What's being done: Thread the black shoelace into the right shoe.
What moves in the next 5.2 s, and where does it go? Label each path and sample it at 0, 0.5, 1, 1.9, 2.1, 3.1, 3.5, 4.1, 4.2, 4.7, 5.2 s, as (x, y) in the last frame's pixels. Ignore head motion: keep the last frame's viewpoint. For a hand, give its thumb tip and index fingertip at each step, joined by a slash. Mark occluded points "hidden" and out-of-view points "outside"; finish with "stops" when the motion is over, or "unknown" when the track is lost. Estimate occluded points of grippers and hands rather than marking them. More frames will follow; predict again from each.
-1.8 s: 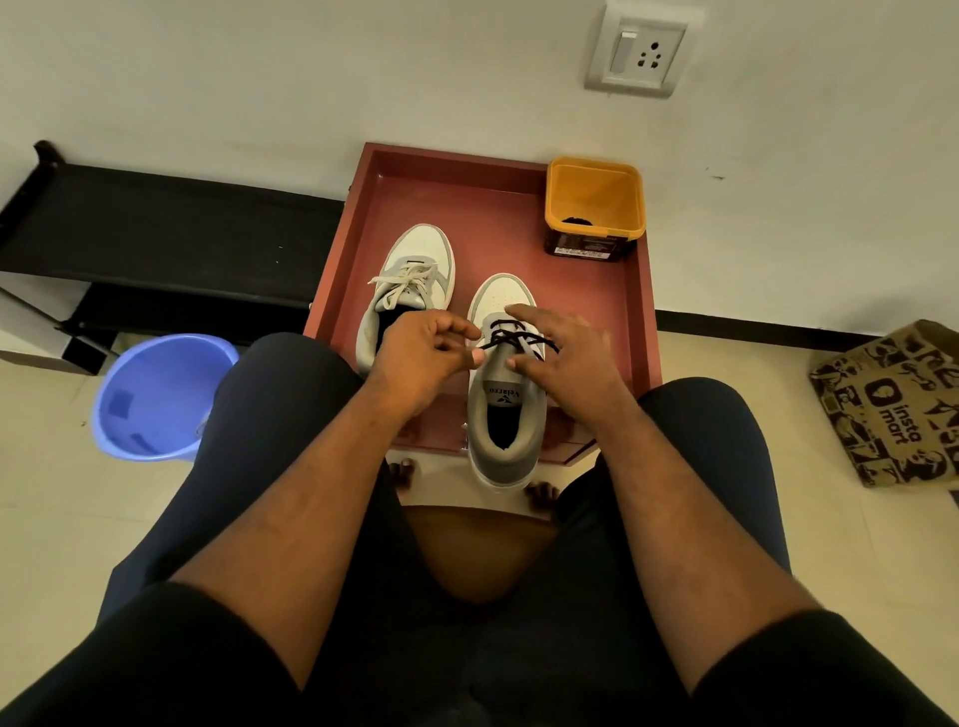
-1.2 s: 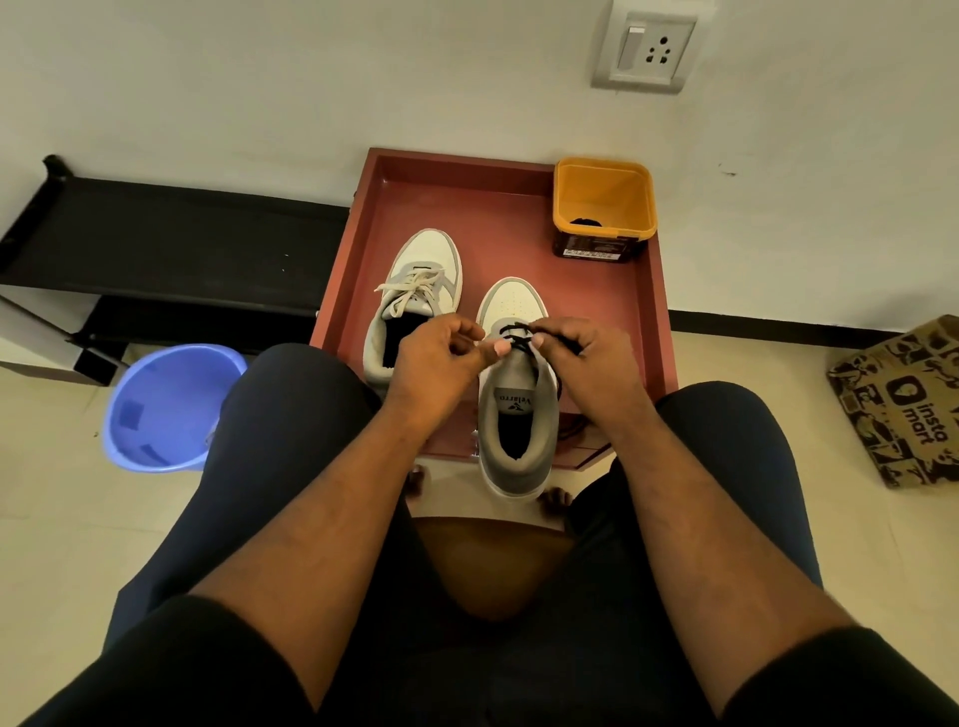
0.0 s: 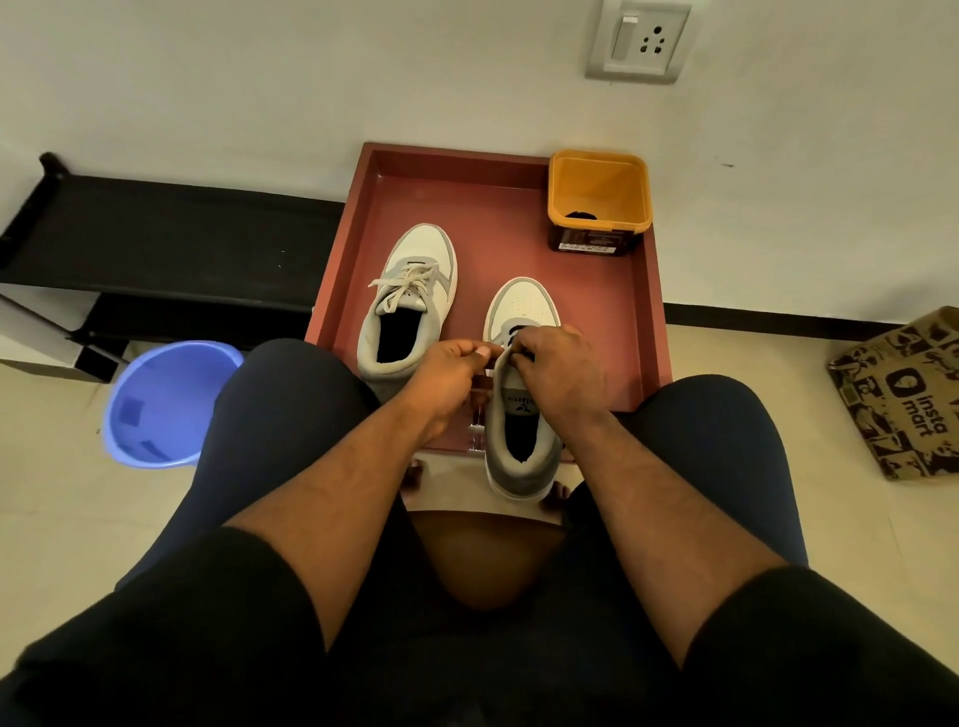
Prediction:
white and grey sneaker with black lacing: (521, 391) (521, 386) (522, 383) (511, 383) (507, 384) stops
black shoelace: (512, 339) (508, 335) (507, 338) (509, 335) (505, 336) (487, 341) (500, 328) (510, 334) (517, 340) (508, 329) (509, 340)
left hand: (486, 351)/(507, 356) (423, 315)/(433, 310) (190, 286)/(182, 269) (488, 332)/(467, 282) (498, 366)/(486, 315) (482, 300)/(493, 277) (412, 271)/(407, 282) (506, 329)/(512, 296) (522, 334)/(527, 321) (523, 339)/(530, 311) (511, 338)/(517, 330)
right hand: (520, 347)/(518, 349) (520, 345)/(519, 333) (536, 339)/(532, 324) (524, 355)/(525, 327) (542, 343)/(522, 337) (533, 326)/(514, 312) (558, 313)/(548, 302) (523, 340)/(523, 332) (521, 338)/(527, 331) (527, 321)/(534, 325) (541, 312)/(541, 347)

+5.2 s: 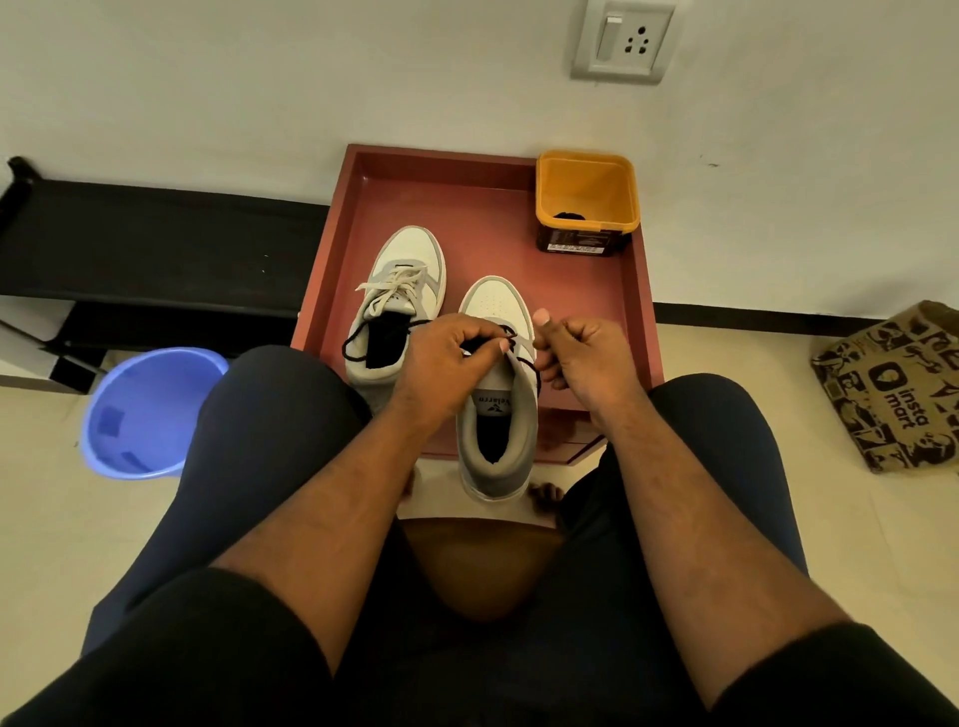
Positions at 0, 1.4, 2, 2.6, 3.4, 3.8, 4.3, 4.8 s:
black shoelace: (501, 343) (488, 335) (485, 336) (523, 352) (532, 345) (489, 341) (497, 342) (530, 354)
left hand: (502, 342)/(508, 334) (504, 360)/(516, 363) (499, 354)/(510, 359) (497, 353)/(511, 335) (481, 354)/(493, 314) (472, 358)/(456, 299) (484, 355)/(451, 289) (506, 333)/(490, 297)
right hand: (532, 315)/(533, 350) (532, 362)/(517, 358) (524, 359)/(507, 356) (622, 311)/(615, 307) (609, 289)/(598, 296) (507, 351)/(509, 369) (540, 382)/(523, 358) (555, 307)/(536, 281)

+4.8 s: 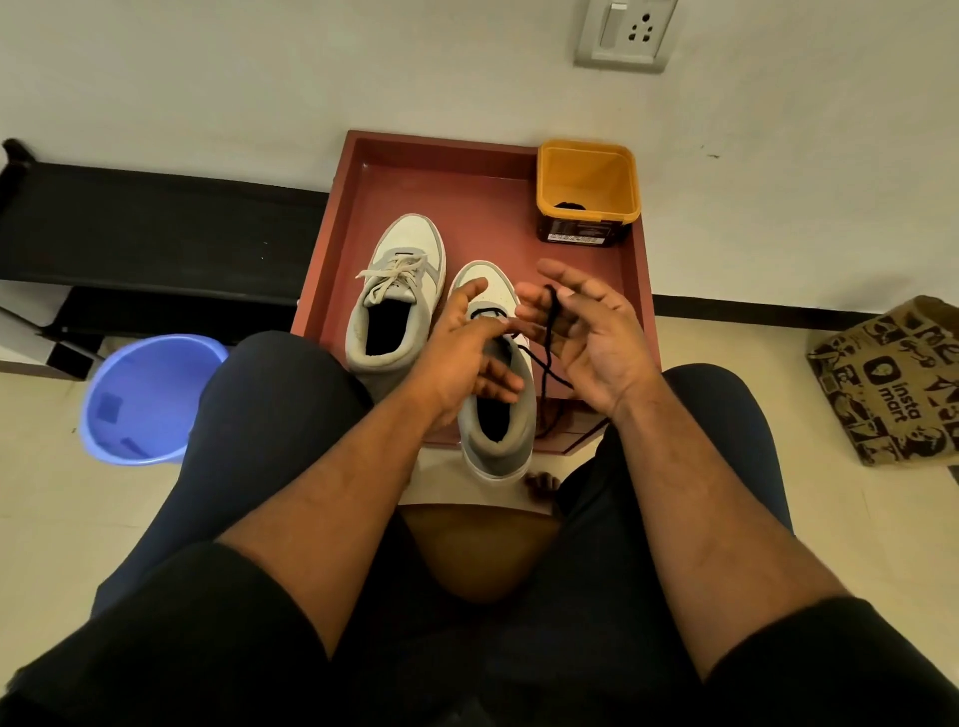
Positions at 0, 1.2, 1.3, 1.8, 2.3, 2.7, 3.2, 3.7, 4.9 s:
black shoelace: (530, 342) (490, 330) (491, 329) (495, 334) (487, 326) (492, 327) (506, 325) (496, 329) (500, 336)
left hand: (507, 321)/(491, 285) (488, 353)/(478, 369) (469, 346)/(466, 358) (481, 344)/(469, 340) (467, 320)/(465, 317) (470, 347)/(479, 340) (463, 349)/(489, 346) (445, 325)/(459, 327) (351, 281)/(364, 268)
right hand: (556, 296)/(537, 269) (494, 348)/(482, 332) (528, 329)/(522, 317) (524, 337)/(528, 273) (507, 341)/(496, 329) (505, 340)/(504, 344) (501, 346)/(505, 346) (507, 350)/(499, 340) (518, 360)/(552, 286)

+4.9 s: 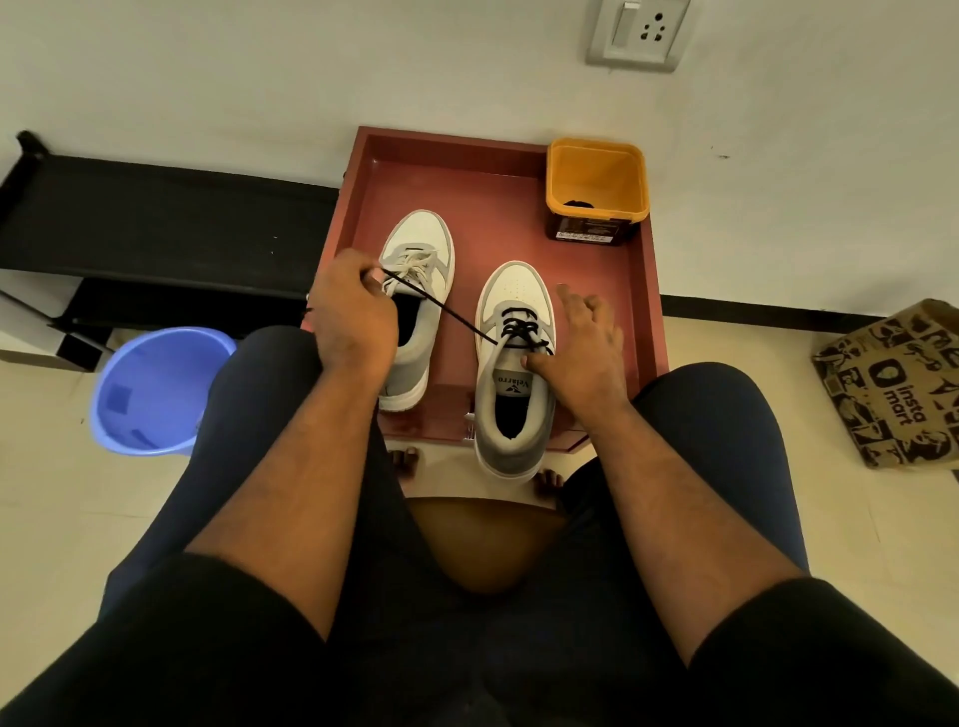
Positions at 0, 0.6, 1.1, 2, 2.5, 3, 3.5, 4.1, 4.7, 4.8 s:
white and grey sneaker with black lacing: (514, 372) (513, 371) (514, 369) (512, 363) (506, 356) (504, 355) (500, 359) stops
black shoelace: (509, 331) (510, 330) (517, 328) (520, 324) (512, 323) (506, 322) (503, 321) (488, 320) (512, 317) (515, 319)
left hand: (364, 275)/(376, 262) (450, 330)/(461, 324) (501, 339)/(493, 335) (501, 326)/(513, 297) (481, 328)/(500, 306) (475, 330)/(495, 307) (475, 339)/(494, 296) (480, 348)/(472, 295) (495, 333)/(500, 306) (491, 330)/(495, 318)
right hand: (526, 356)/(561, 283) (529, 358)/(563, 288) (537, 345)/(534, 337) (527, 328)/(520, 300) (536, 333)/(508, 306) (527, 331)/(504, 302) (518, 354)/(512, 291) (500, 377)/(499, 372) (518, 338)/(513, 311) (521, 354)/(514, 306)

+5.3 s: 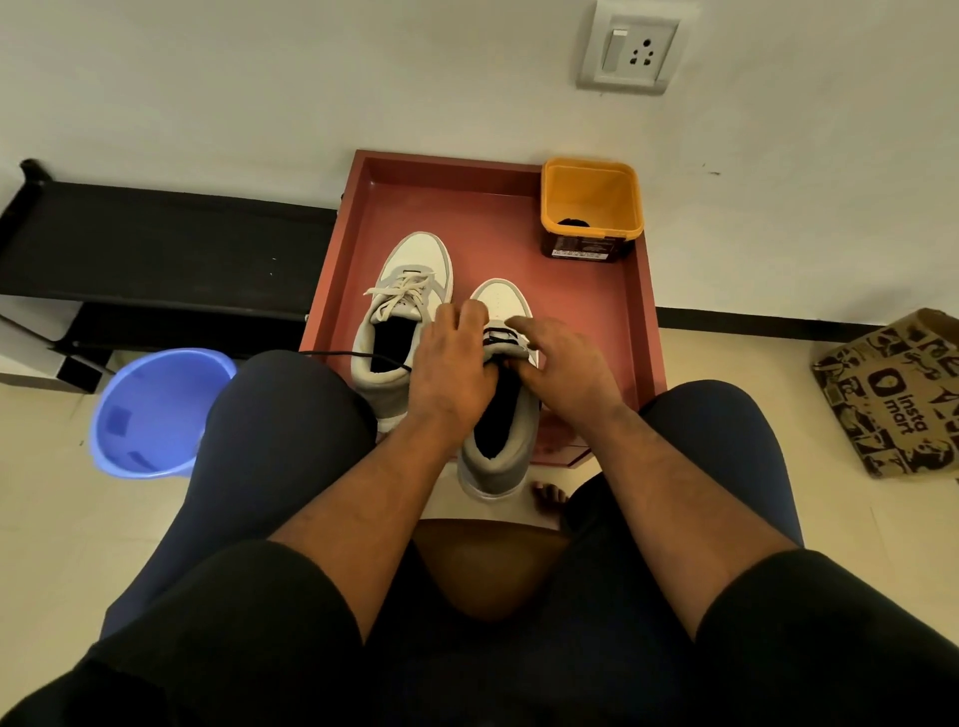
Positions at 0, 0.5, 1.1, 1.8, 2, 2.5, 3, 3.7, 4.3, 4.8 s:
white and grey sneaker with black lacing: (499, 390) (493, 382) (501, 387) (503, 374) (498, 375) (509, 378) (515, 380) stops
left hand: (487, 358)/(485, 321) (500, 342)/(509, 348) (496, 362)/(512, 342) (490, 348)/(507, 332) (489, 346)/(503, 331) (488, 327)/(531, 338) (495, 368)/(488, 335) (473, 359)/(466, 362) (475, 355)/(485, 347) (481, 355)/(487, 394)
right hand: (511, 356)/(507, 328) (518, 334)/(507, 331) (521, 360)/(504, 321) (536, 382)/(530, 383) (531, 383)/(533, 385) (518, 376)/(507, 337) (525, 334)/(521, 328) (512, 349)/(504, 329) (544, 338)/(528, 334) (538, 369)/(549, 321)

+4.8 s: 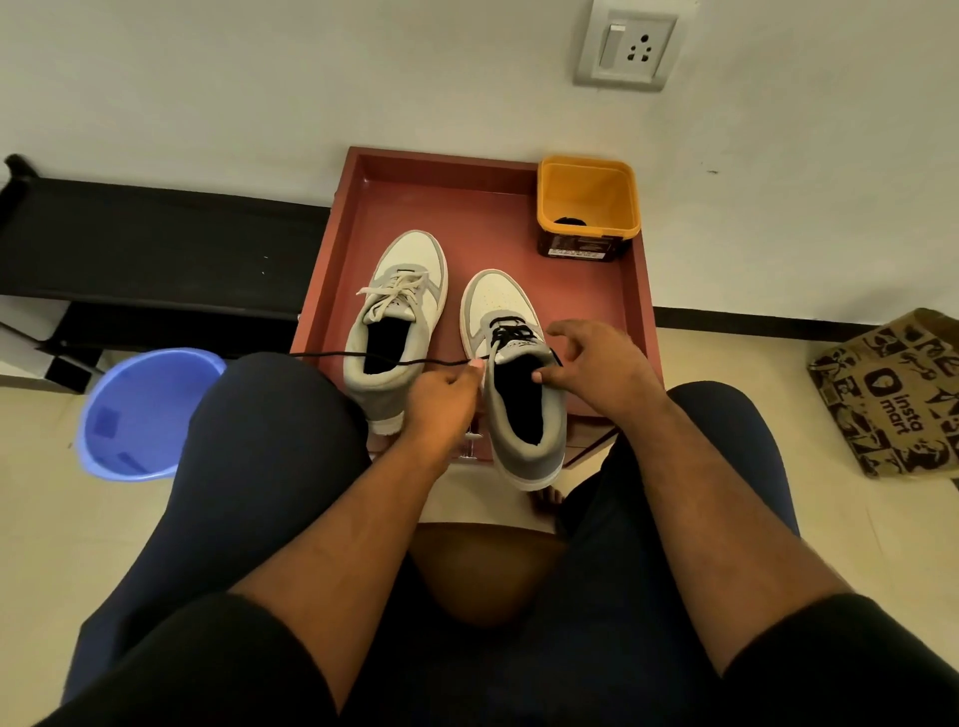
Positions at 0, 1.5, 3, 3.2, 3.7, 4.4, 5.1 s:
black shoelace: (509, 334) (523, 318) (507, 333) (509, 333) (508, 333) (523, 311) (526, 347)
left hand: (477, 356)/(483, 396) (528, 181)/(542, 157) (459, 328)/(466, 324) (475, 325)/(477, 330) (446, 319)/(422, 321) (471, 129)/(494, 123) (511, 110)/(527, 104)
right hand: (534, 371)/(546, 322) (561, 182)/(531, 119) (547, 342)/(520, 319) (537, 332)/(521, 326) (597, 330)/(590, 331) (557, 138)/(563, 94) (586, 161)/(603, 105)

